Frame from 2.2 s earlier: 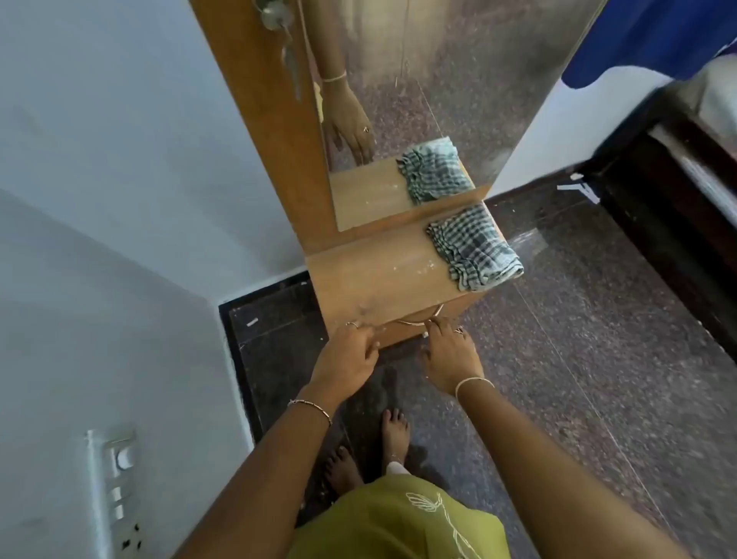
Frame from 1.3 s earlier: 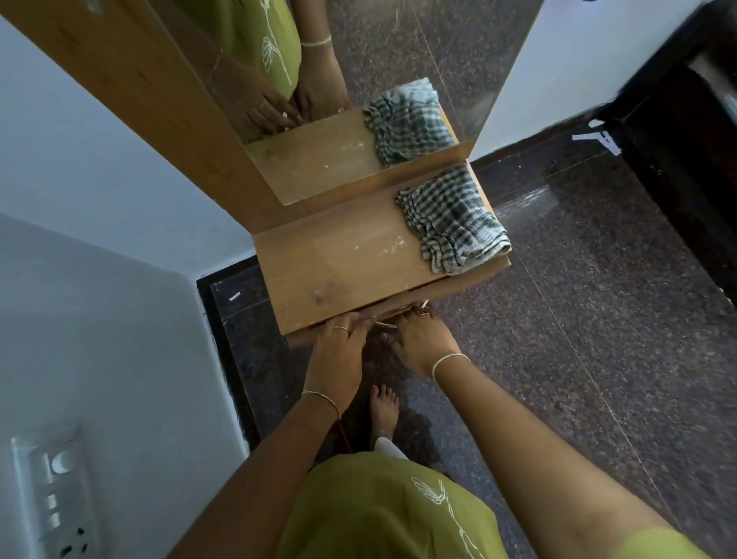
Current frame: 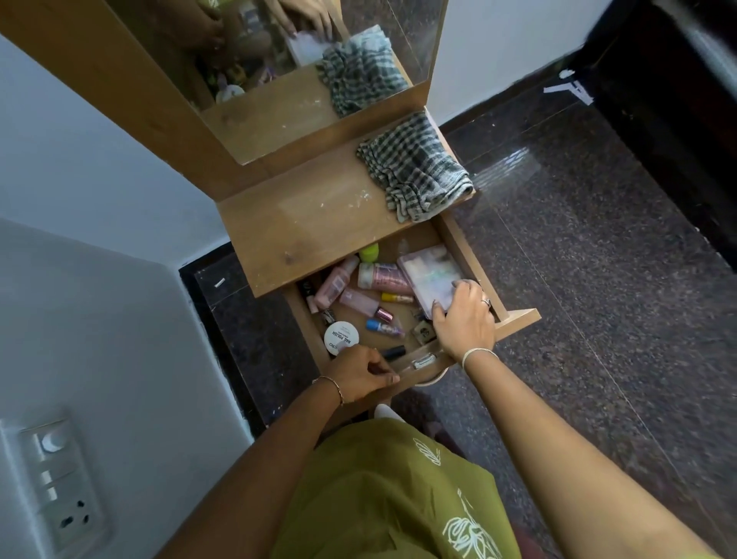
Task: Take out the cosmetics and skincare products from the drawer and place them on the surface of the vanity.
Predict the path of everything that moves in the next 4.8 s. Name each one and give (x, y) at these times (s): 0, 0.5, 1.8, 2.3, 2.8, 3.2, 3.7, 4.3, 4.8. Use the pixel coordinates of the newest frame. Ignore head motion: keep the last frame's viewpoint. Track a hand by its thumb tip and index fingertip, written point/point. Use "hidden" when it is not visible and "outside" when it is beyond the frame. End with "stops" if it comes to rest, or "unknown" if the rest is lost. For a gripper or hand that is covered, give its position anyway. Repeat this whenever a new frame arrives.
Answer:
flat clear plastic box: (434, 278) (434, 277) (337, 191) (329, 183) (333, 196) stops
pink bottle with white cap: (335, 282) (335, 282) (335, 282) (335, 282) (335, 275) (343, 273) (344, 290) (337, 282) (256, 223)
pink Vaseline lotion tube: (389, 279) (389, 279) (389, 279) (389, 279) (383, 276) (385, 280) (391, 296) (392, 310) (338, 242)
left hand: (399, 377)/(393, 376) (423, 299)/(431, 302) (319, 215)/(319, 217) (316, 216)/(303, 206) (340, 292)/(341, 280) (334, 296)/(333, 276) (337, 302)/(332, 281) (335, 315)/(322, 285) (286, 245)/(252, 229)
right hand: (436, 301)/(456, 286) (440, 301)/(455, 289) (381, 197)/(379, 192) (371, 203)/(372, 201) (402, 278)/(406, 271) (383, 295)/(392, 265) (385, 307)/(394, 277) (381, 283)/(392, 268) (352, 209)/(360, 221)

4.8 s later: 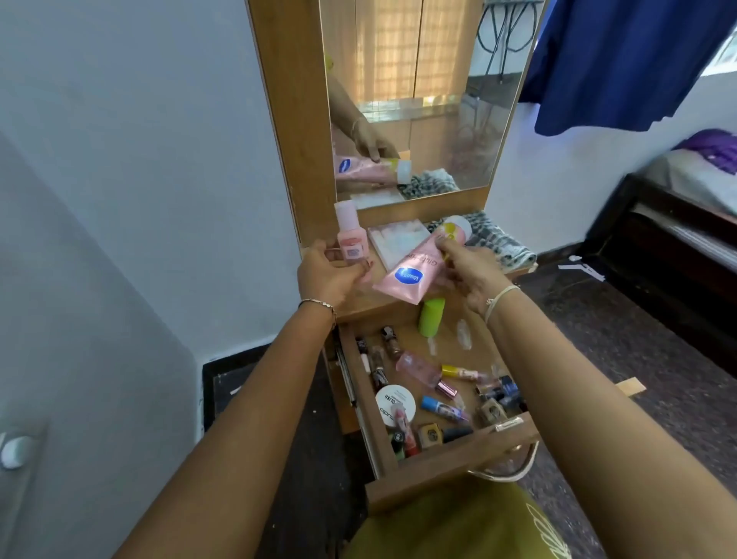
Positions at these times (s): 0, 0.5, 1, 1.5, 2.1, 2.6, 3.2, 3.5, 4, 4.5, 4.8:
pink bottle with white cap: (351, 235) (354, 224) (356, 218) stops
pink Vaseline lotion tube: (423, 260) (404, 238) stops
lime green bottle: (431, 316) (431, 316) (431, 316) (431, 316) (431, 316) (432, 320) (385, 285) (332, 246) (334, 230) stops
left hand: (373, 258)/(344, 245) (364, 237)/(344, 224) (361, 235)/(345, 222) (354, 239)/(337, 218) (397, 338)/(402, 333) (401, 344)/(402, 323) (398, 304)/(379, 276) (347, 256)/(323, 242) (349, 240)/(325, 226) (348, 282)/(343, 273) (391, 333)/(391, 328)
right hand: (435, 241)/(441, 254) (410, 218)/(424, 228) (405, 220)/(428, 232) (425, 229)/(443, 236) (432, 328)/(447, 312) (425, 323)/(440, 316) (397, 285)/(400, 277) (397, 290)/(396, 287) (398, 312)/(397, 310) (428, 380)/(425, 362) (421, 388)/(432, 368)

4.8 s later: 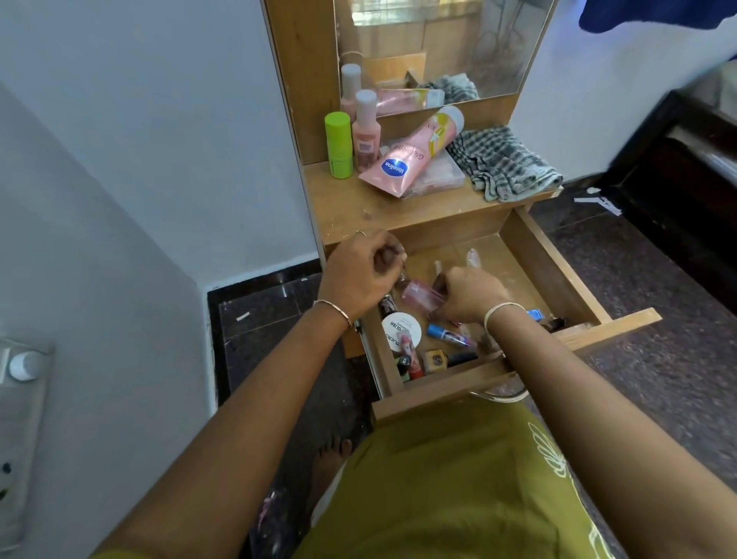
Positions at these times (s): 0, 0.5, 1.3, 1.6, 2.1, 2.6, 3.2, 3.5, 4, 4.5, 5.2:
pink perfume bottle with metallic cap: (430, 301) (441, 278) (317, 168) (316, 152) (319, 147) stops
round white cream jar: (401, 332) (401, 332) (401, 332) (401, 332) (401, 332) (401, 332) (407, 324) (415, 320) (459, 172) (449, 165) (450, 164)
left hand: (400, 258)/(400, 253) (436, 309)/(432, 266) (339, 178)/(308, 155) (336, 159)/(305, 139) (336, 158)/(307, 136) (409, 279)/(409, 268) (405, 328)/(410, 298) (410, 305)/(417, 275) (405, 196)/(406, 171) (398, 189)/(403, 165) (417, 258)/(418, 252)
right hand: (427, 315)/(439, 297) (429, 295)/(443, 275) (358, 208)/(362, 189) (368, 221)/(361, 211) (366, 221)/(358, 212) (424, 273)/(428, 281) (405, 324)/(413, 311) (409, 316)/(417, 304) (473, 166)/(486, 169) (463, 157)/(468, 165) (479, 231)/(483, 246)

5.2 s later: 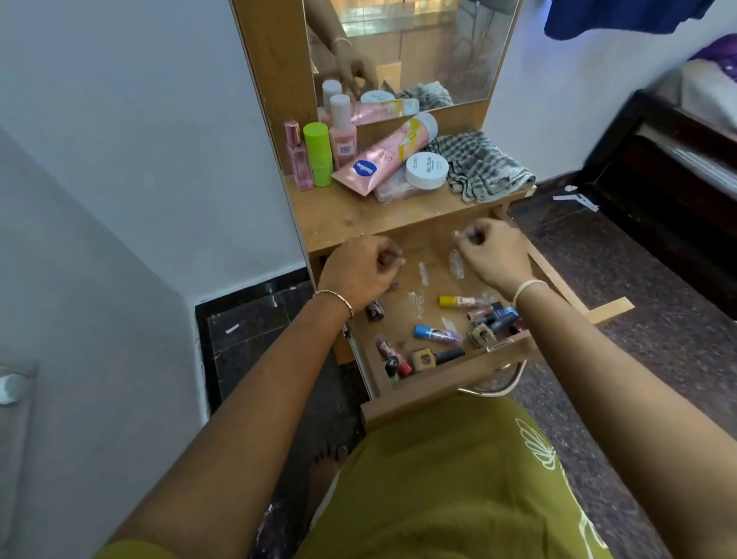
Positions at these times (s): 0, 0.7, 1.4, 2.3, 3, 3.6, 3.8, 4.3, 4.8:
small clear nail polish with patterned black cap: hidden hidden (413, 266) (292, 193) (303, 178) (314, 178) stops
lip balm with yellow cap: (459, 301) (450, 292) (466, 255) (335, 171) (324, 173) stops
left hand: (400, 261)/(400, 255) (391, 278)/(392, 270) (414, 270)/(412, 255) (311, 187)/(300, 175) (320, 185)/(298, 166) (328, 183)/(305, 171) (327, 185)/(304, 173) (336, 215)/(322, 204) (371, 289)/(369, 282)
right hand: (458, 232)/(463, 246) (451, 291)/(450, 285) (459, 264)/(467, 251) (350, 164)/(350, 141) (341, 166)/(340, 149) (337, 168)/(338, 153) (338, 167)/(339, 154) (370, 212)/(373, 203) (379, 307)/(395, 307)

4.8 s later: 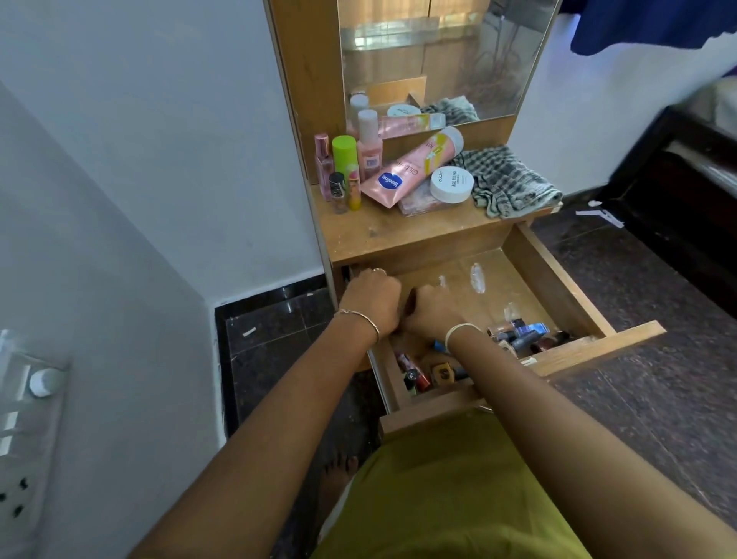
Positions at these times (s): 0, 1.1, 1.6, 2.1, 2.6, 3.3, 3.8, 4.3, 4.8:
dark nail polish with white cap: hidden hidden (385, 272) (350, 214) (356, 205) stops
tall clear nail polish with patterned black cap: hidden (443, 277) (437, 246) (377, 199) (373, 203) stops
lip balm with red cap: (413, 372) (413, 372) (413, 372) (413, 372) (413, 372) (413, 372) (420, 377) (435, 315) (405, 249)
lip balm with blue cap: (441, 347) (441, 347) (441, 347) (441, 347) (441, 347) (441, 347) (451, 349) (464, 290) (462, 249)
left hand: (392, 301)/(390, 294) (391, 289)/(394, 291) (388, 267)/(383, 259) (355, 194)/(353, 185) (363, 184)/(353, 177) (408, 308)/(421, 303) (412, 354)/(418, 348) (432, 329)/(430, 315) (407, 251)/(397, 242)
right hand: (399, 319)/(415, 320) (443, 277)/(446, 275) (446, 241)/(446, 234) (387, 196)/(378, 178) (380, 195)/(372, 178) (429, 305)/(436, 291) (452, 350)/(450, 337) (460, 295)/(456, 287) (454, 243)/(458, 247)

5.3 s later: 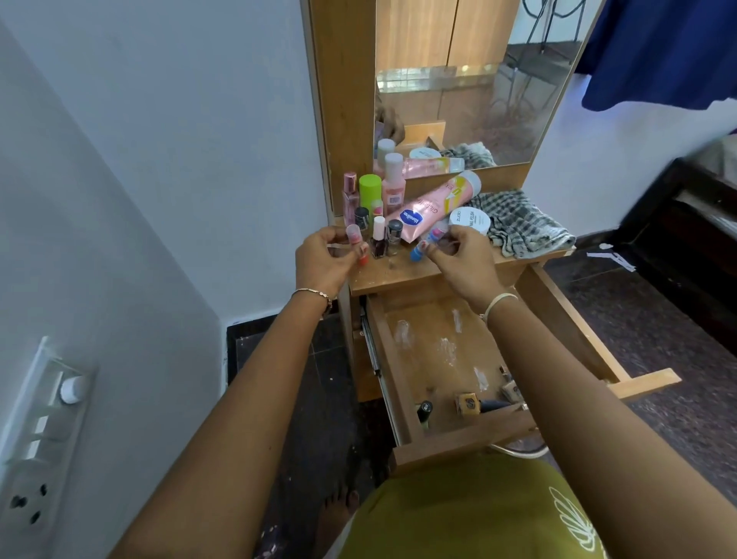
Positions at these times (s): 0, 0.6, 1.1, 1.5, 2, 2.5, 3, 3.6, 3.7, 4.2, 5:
green nail polish with black cap: (424, 414) (424, 414) (424, 414) (424, 414) (424, 414) (425, 412) (426, 360) (380, 273) (376, 266) (372, 255) (374, 256)
square beige foundation bottle with black cap: (478, 405) (478, 405) (478, 405) (478, 405) (476, 411) (474, 403) (467, 397) (418, 278) (407, 265) (393, 254) (397, 252)
left hand: (367, 240)/(351, 227) (371, 236)/(358, 222) (371, 241)/(355, 229) (401, 298)/(390, 282) (443, 408)/(441, 381) (433, 389)/(426, 383) (433, 355)/(429, 344) (386, 252)/(368, 243) (380, 243)/(363, 233) (378, 235)/(363, 225) (398, 259)/(374, 237)
right hand: (423, 244)/(432, 245) (419, 247)/(428, 234) (414, 257)/(426, 243) (433, 296)/(453, 287) (478, 406)/(470, 394) (480, 397)/(477, 394) (474, 398)/(477, 394) (419, 273)/(423, 265) (411, 261)/(412, 252) (398, 250)/(402, 224) (449, 272)/(457, 250)

